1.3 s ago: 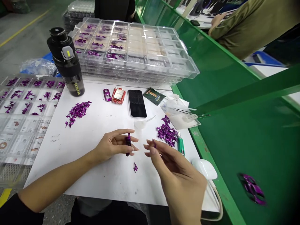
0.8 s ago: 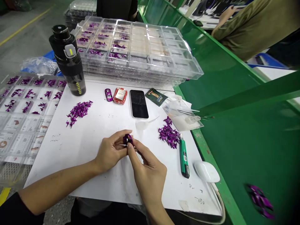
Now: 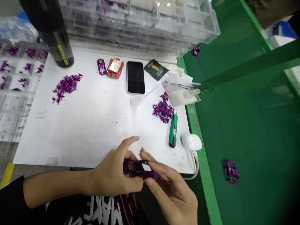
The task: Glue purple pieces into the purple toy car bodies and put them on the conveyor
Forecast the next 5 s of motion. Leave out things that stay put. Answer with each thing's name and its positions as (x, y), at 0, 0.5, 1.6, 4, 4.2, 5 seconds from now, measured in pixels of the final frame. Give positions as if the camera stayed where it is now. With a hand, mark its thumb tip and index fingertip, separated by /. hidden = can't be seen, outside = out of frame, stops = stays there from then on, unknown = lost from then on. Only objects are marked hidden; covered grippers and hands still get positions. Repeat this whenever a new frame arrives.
purple toy car body: (140, 169) (140, 183) (136, 174) (136, 175) (135, 174) (118, 121)
purple toy car body: (231, 171) (231, 171) (231, 171) hidden hidden (157, 117)
left hand: (142, 182)/(139, 138) (149, 201)/(143, 190) (146, 189)/(144, 177) (129, 154)/(157, 169) (127, 152)/(153, 167) (128, 124)/(124, 107)
right hand: (146, 177)/(146, 163) (145, 186)/(140, 172) (135, 171)/(136, 166) unknown

